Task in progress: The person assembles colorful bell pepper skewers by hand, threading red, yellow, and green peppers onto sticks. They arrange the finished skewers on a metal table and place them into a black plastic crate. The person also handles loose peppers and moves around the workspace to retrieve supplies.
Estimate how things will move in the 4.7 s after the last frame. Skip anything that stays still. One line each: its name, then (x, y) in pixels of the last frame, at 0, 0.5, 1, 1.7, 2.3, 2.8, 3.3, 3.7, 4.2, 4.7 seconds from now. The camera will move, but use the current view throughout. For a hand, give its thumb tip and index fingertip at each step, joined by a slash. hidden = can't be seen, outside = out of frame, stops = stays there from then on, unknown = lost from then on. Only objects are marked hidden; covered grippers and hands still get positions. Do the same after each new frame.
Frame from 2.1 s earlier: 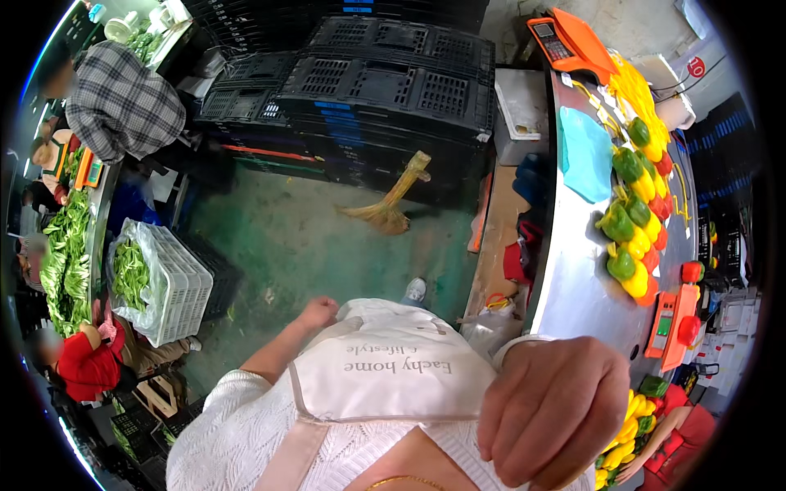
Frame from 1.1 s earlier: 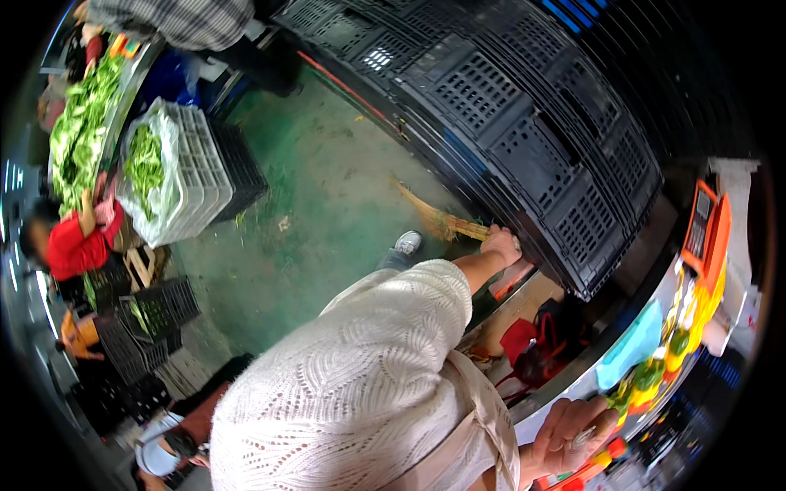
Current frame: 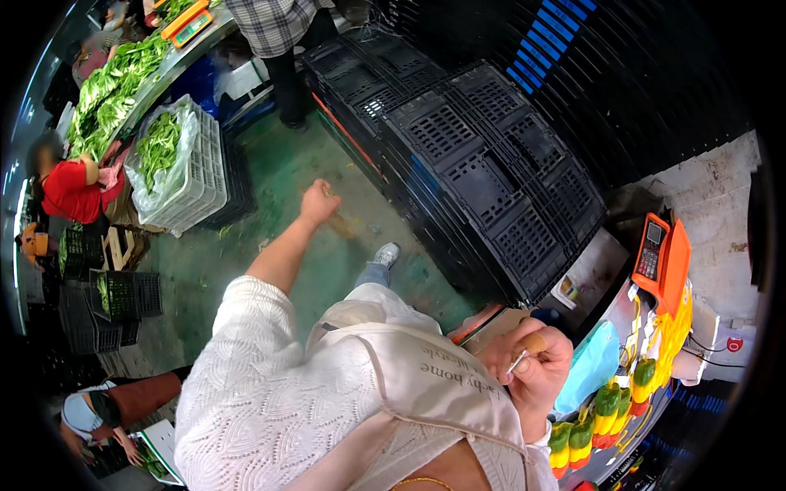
straw hand broom: (338, 221) (359, 174) (366, 181) (377, 192) stops
black folding plastic crate: (497, 172) (497, 172) (505, 167) (515, 164) (501, 173) (504, 146) (504, 154) (510, 165) (507, 163) (515, 155)
small white plastic pick: (517, 361) (556, 201) (577, 231) (574, 266) (590, 189) (653, 226) (578, 218) (524, 213) (470, 209) (536, 217)
left hand: (337, 199)/(327, 188) (351, 152)/(345, 149) (498, 166)/(515, 156) (573, 87)/(580, 85) (520, 183)/(511, 174) (510, 206)/(500, 199) (498, 213)/(488, 209) (488, 212)/(479, 209) (486, 207)/(476, 203) (487, 212)/(471, 207)
right hand: (524, 363)/(514, 355) (560, 204)/(563, 207) (565, 236)/(575, 224) (567, 260)/(559, 259) (582, 184)/(574, 184) (639, 220)/(632, 225) (497, 221)/(494, 214) (483, 219)/(482, 216) (484, 215)/(486, 215) (543, 224)/(547, 224)

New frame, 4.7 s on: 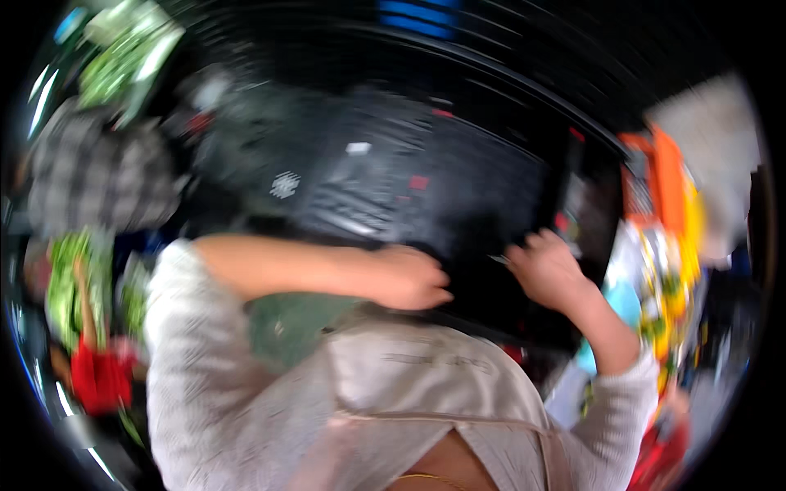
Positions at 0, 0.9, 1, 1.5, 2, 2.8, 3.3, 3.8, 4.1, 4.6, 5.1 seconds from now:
black folding plastic crate: (448, 190) (475, 206) (473, 202) (466, 203) (457, 205) (454, 206) (463, 210) (475, 215) stops
small white plastic pick: (499, 259) hidden hidden hidden (477, 255) (480, 254) (567, 257) (560, 357) (447, 381) (483, 440) hidden
left hand: (441, 299)/(424, 290) (401, 241)/(394, 222) (408, 237)/(397, 220) (381, 201)/(387, 195) (383, 200)/(385, 188) (381, 200)/(385, 187) (317, 151)/(324, 149) (353, 212)/(360, 200) (382, 336)/(385, 334) (329, 319)/(328, 316) (395, 326)/(392, 324)
right hand: (509, 265)/(514, 259) (490, 269)/(492, 265) (490, 268)/(491, 264) (491, 268)/(492, 264) (499, 271)/(497, 262) (501, 270)/(501, 262) (570, 269)/(575, 268) (553, 358)/(560, 350) (442, 377)/(434, 377) (473, 447)/(479, 436) outside

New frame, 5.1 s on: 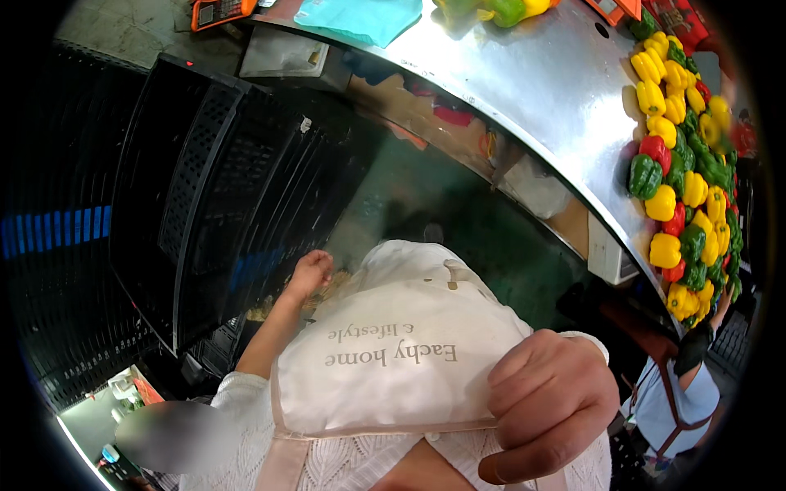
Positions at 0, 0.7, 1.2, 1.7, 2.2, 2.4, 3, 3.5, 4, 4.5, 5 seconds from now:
small white plastic pick: hidden hidden outside hidden hidden hidden (286, 483) outside outside hidden hidden
left hand: (330, 259)/(331, 261) (302, 278)/(303, 280) (300, 289)/(301, 291) (308, 281)/(309, 283) (303, 283)/(304, 285) (306, 282)/(307, 285) (305, 282)/(307, 284) (308, 276)/(310, 279) (308, 279)/(309, 281) (313, 273)/(313, 275) (358, 243)/(357, 246)
right hand: (498, 465)/(491, 465) outside (294, 479)/(302, 475) (278, 476)/(277, 466) outside outside (295, 476)/(285, 463) outside outside outside outside

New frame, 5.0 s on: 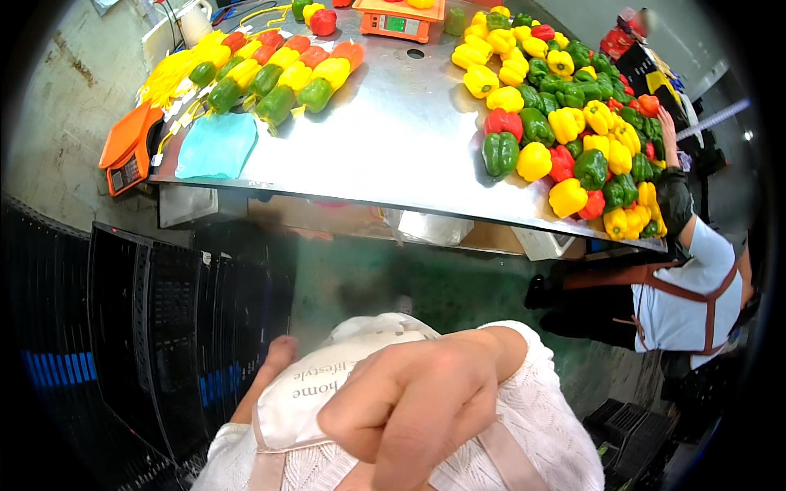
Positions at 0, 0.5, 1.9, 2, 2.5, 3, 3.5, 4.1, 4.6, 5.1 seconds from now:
three-color bell pepper bundle: (243, 75) (243, 75) (248, 77) (246, 77) (144, 91) (109, 301) (128, 275) stops
small white plastic pick: hidden hidden hidden hidden (297, 84) (284, 114) (216, 155) (186, 145) (261, 116) (327, 98)
left hand: (295, 340)/(296, 343) (309, 327)/(310, 330) (250, 84)/(241, 72) (248, 83)/(240, 73) (139, 92)/(153, 92) (125, 313)/(105, 305) (139, 287)/(128, 268) (88, 210)/(85, 204) (258, 81)/(255, 73) (277, 86)/(260, 62)
right hand: outside (545, 323)/(520, 373) (203, 38)/(196, 65) (205, 41)/(199, 66) (293, 79)/(295, 94) (284, 113)/(287, 116) (215, 158)/(219, 162) (195, 139)/(199, 144) (277, 61)/(276, 61) (338, 97)/(332, 102)

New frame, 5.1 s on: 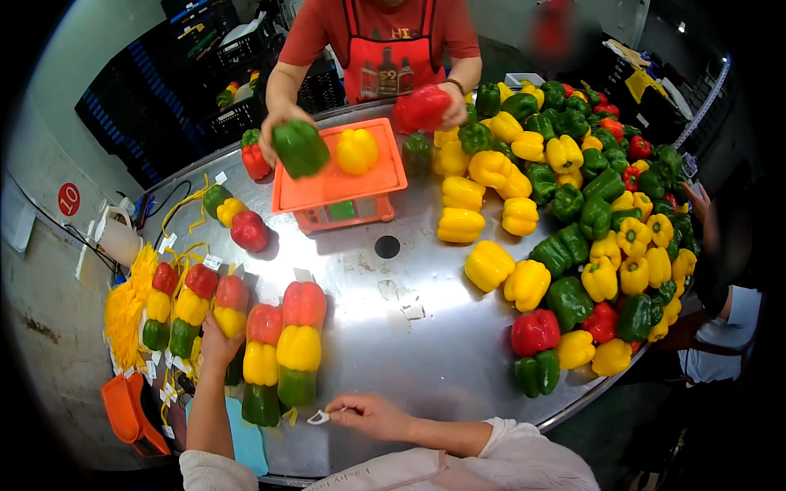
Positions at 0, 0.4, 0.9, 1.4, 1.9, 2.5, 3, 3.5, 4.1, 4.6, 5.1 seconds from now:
three-color bell pepper bundle: (228, 319) (228, 319) (230, 318) (229, 320) (162, 362) hidden outside stops
three-color bell pepper bundle: (298, 347) (298, 347) (298, 347) (298, 347) (298, 347) (298, 347) (298, 347) (298, 347) (298, 347) (298, 348) outside
small white plastic pick: (319, 417) (313, 405) (309, 419) (311, 426) (322, 450) (275, 487) outside outside (373, 454) (383, 426) (341, 461)
left hand: (242, 336)/(207, 309) (243, 334)/(207, 312) (243, 334)/(207, 311) (244, 333)/(209, 312) (189, 370)/(146, 339) unknown
right hand: (332, 416)/(326, 414) (327, 404)/(322, 400) (323, 417)/(318, 414) (325, 424)/(320, 421) (335, 448)/(329, 444) (279, 489)/(280, 489) outside outside (386, 458)/(384, 452) (393, 428)/(392, 425) (345, 464)/(346, 462)

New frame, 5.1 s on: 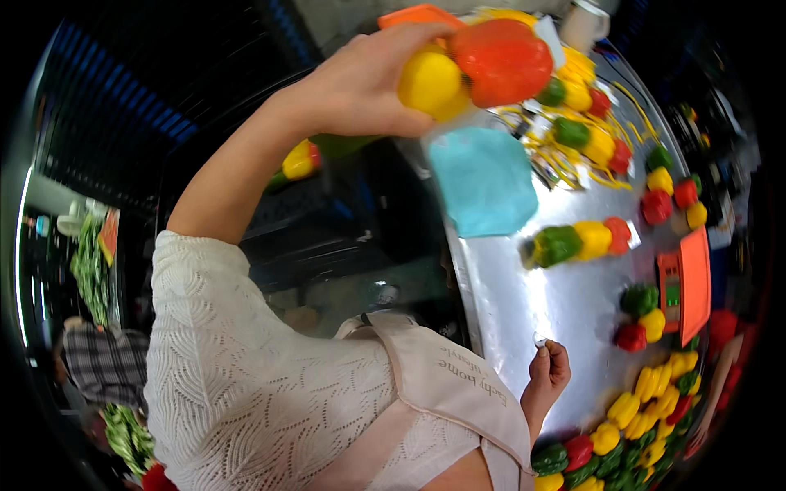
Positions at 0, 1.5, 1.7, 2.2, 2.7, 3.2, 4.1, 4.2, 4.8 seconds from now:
three-color bell pepper bundle: (430, 83) (295, 189) stops
three-color bell pepper bundle: (575, 96) (575, 96) (575, 96) (575, 96) (574, 94) (578, 73) (258, 204) (281, 216) (314, 223)
small white plastic pick: (540, 344) hidden hidden hidden (607, 349) (599, 342) (476, 292) (440, 288) (415, 289)
left hand: (425, 116)/(452, 33) (296, 114)/(298, 103) (418, 112)/(429, 100) (547, 171)/(555, 163) (574, 107)/(575, 83) (576, 91)/(583, 61) (260, 223)/(264, 180) (280, 235)/(290, 196) (319, 239)/(325, 212)
right hand: (540, 349)/(538, 348) (361, 476)/(340, 443) outside (645, 433)/(623, 426) (605, 352)/(600, 355) (599, 346)/(595, 347) (475, 297)/(476, 305) (441, 294)/(439, 300) (411, 297)/(410, 294)

